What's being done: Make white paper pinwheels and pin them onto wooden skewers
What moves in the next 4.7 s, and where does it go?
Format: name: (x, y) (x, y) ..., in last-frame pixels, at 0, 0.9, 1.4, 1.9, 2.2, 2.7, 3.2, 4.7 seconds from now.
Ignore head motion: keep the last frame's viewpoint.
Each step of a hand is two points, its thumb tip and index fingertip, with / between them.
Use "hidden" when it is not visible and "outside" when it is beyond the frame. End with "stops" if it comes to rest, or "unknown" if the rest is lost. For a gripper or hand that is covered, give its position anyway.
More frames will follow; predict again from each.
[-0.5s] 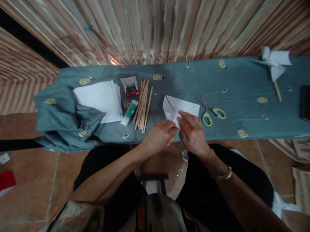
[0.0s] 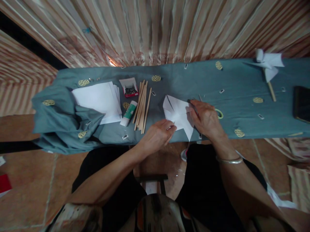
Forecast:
right hand: (189, 109)/(188, 101) (192, 118)/(194, 112) (194, 120)/(188, 111) (189, 129)/(186, 126) (188, 126)/(187, 125) (181, 120)/(181, 121) (179, 118)/(179, 120) (178, 119)/(173, 116)

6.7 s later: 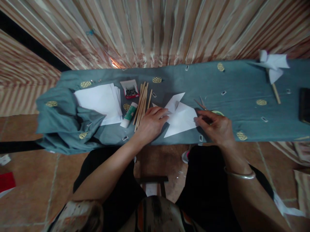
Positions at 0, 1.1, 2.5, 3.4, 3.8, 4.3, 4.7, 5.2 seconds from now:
left hand: (163, 120)/(168, 119) (175, 133)/(172, 134) (173, 133)/(171, 135) (173, 134)/(176, 132) stops
right hand: (196, 118)/(195, 113) (200, 121)/(196, 116) (189, 121)/(184, 121) (177, 117)/(177, 118) (176, 117)/(177, 118) (176, 117)/(176, 116) (176, 118)/(175, 117) (180, 124)/(171, 117)

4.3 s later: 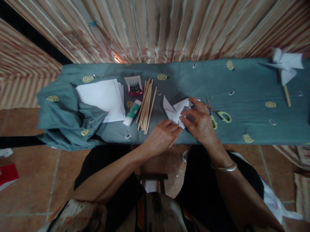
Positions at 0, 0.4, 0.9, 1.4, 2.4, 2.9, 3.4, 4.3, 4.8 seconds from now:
left hand: (178, 134)/(179, 132) (177, 135)/(180, 132) (178, 134)/(179, 132) (178, 131)/(181, 128) (175, 122)/(180, 119) (176, 122)/(179, 121) stops
right hand: (181, 116)/(180, 115) (181, 118)/(179, 117) (185, 124)/(176, 116) (182, 127)/(176, 116) (186, 124)/(175, 116) (187, 123)/(177, 117) (186, 123)/(177, 117) (191, 124)/(182, 114) (187, 123)/(176, 113)

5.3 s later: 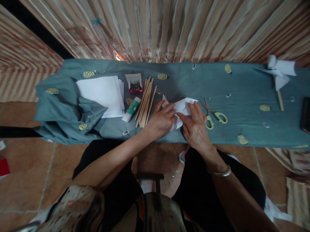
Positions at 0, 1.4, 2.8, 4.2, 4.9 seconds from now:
left hand: (175, 120)/(175, 120) (173, 120)/(176, 119) (163, 107)/(163, 95) (179, 118)/(175, 113) (177, 117)/(175, 112)
right hand: (185, 123)/(175, 112) (184, 124)/(174, 115) (183, 121)/(175, 116) (180, 128)/(173, 113) (181, 129)/(172, 114)

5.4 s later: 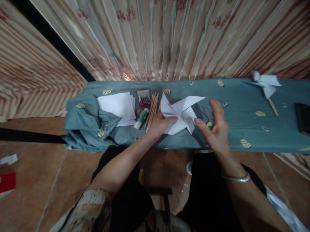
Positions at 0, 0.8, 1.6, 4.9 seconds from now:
white paper folded into a pinwheel: (179, 116) (179, 119) (177, 118) (116, 88)
left hand: (179, 118)/(176, 113) (179, 121)/(178, 118) (175, 120)/(175, 117) (116, 90)/(117, 90)
right hand: (194, 120)/(207, 100) (179, 121)/(183, 112) (177, 119)/(180, 113) unknown

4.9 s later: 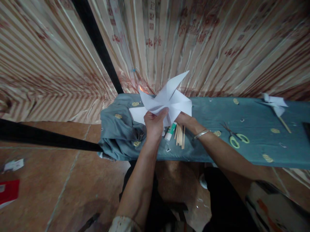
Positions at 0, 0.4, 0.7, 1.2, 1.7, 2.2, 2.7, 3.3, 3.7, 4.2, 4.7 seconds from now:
white paper folded into a pinwheel: (168, 104) (169, 104) (178, 107) (189, 109) (197, 113) (196, 112) (197, 113) (199, 115) (213, 125) (215, 128) (215, 128)
small metal thumbtack: hidden hidden hidden (203, 134) (200, 134) (199, 133) (205, 133) (214, 133) (217, 132) stops
left hand: (172, 107)/(165, 106) (172, 107)/(166, 106) (180, 110)/(175, 108) (190, 112)/(185, 110) (198, 115)/(194, 114) (198, 114)/(193, 112) (198, 116)/(195, 114) (199, 118)/(196, 116) (213, 128)/(211, 125) (218, 130)/(215, 128) (217, 130)/(214, 128)

